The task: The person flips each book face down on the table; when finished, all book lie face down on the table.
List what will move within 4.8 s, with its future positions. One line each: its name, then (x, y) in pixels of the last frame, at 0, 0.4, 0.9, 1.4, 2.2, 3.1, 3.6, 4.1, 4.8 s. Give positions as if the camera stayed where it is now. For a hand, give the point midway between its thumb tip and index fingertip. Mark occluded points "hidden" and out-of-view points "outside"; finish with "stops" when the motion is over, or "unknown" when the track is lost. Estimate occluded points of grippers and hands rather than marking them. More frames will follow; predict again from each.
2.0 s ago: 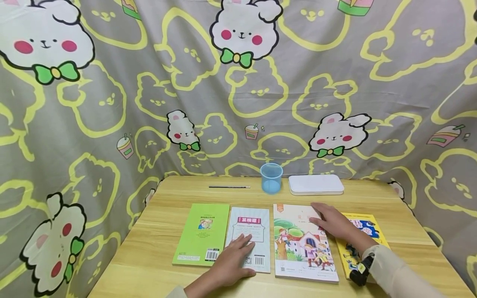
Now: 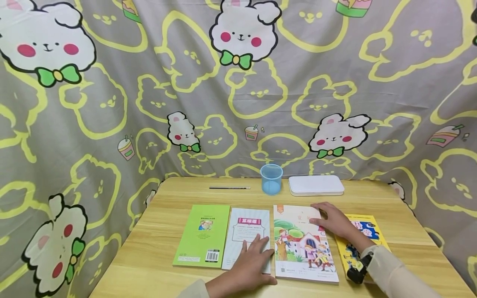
left hand: (277, 270) (278, 269) (278, 266) (281, 260) (284, 257) (284, 258) (286, 256) (287, 252) (287, 244)

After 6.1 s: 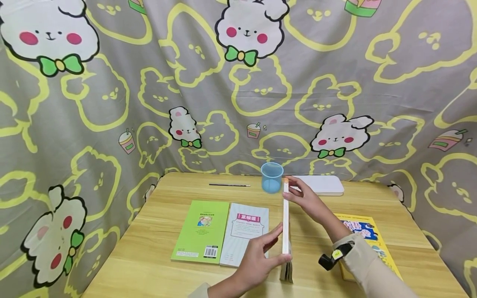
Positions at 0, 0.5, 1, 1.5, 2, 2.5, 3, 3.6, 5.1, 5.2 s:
pale pink book with illustrated cover: (286, 229) (286, 228) (290, 229) (294, 232) (294, 235) (297, 237) (302, 239) stops
left hand: (290, 241) (292, 243) (301, 244) (311, 248) (319, 258) (329, 262) (337, 269) (333, 279) (310, 275) (310, 276)
right hand: (286, 186) (287, 187) (295, 189) (305, 193) (312, 201) (316, 206) (320, 211) (320, 218) stops

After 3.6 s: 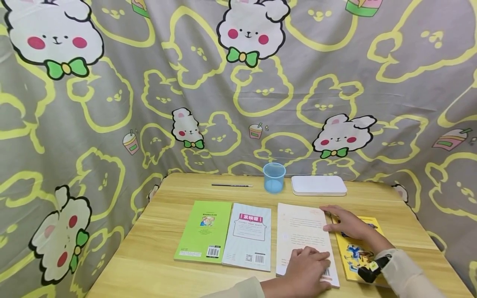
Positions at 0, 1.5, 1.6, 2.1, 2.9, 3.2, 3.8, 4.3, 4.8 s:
left hand: (335, 279) (312, 276) stops
right hand: (323, 218) (323, 218) (323, 218) (326, 218) (360, 219) (366, 220) stops

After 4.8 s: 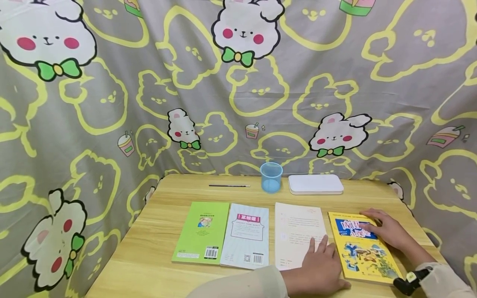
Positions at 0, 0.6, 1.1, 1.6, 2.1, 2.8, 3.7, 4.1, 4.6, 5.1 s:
yellow book: (362, 246) (362, 246) (363, 245) (364, 243) (365, 243) (364, 242) (366, 240) (363, 239) (357, 237) (352, 236)
left hand: (349, 270) (349, 265) (352, 262) (357, 255) (353, 252) (353, 252) (361, 251) (362, 248) (362, 246) (367, 246)
right hand: (363, 220) (363, 220) (363, 219) (363, 219) (363, 219) (363, 218) (359, 211) (355, 205) (352, 199) (352, 198)

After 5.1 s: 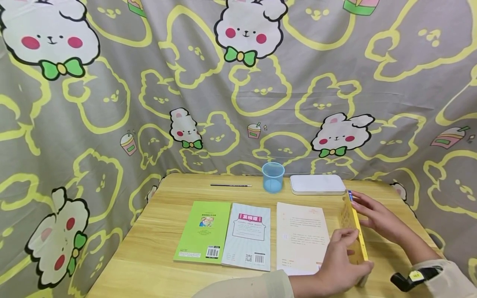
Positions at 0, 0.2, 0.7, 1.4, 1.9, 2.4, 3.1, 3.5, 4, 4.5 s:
yellow book: (355, 237) (354, 236) (354, 236) (359, 237) (364, 239) (365, 242) (364, 247) stops
left hand: (369, 247) (370, 248) (373, 250) (374, 258) (379, 262) (380, 269) (372, 278) stops
right hand: (354, 199) (353, 198) (353, 199) (360, 200) (370, 203) (376, 209) (374, 218) (373, 221) stops

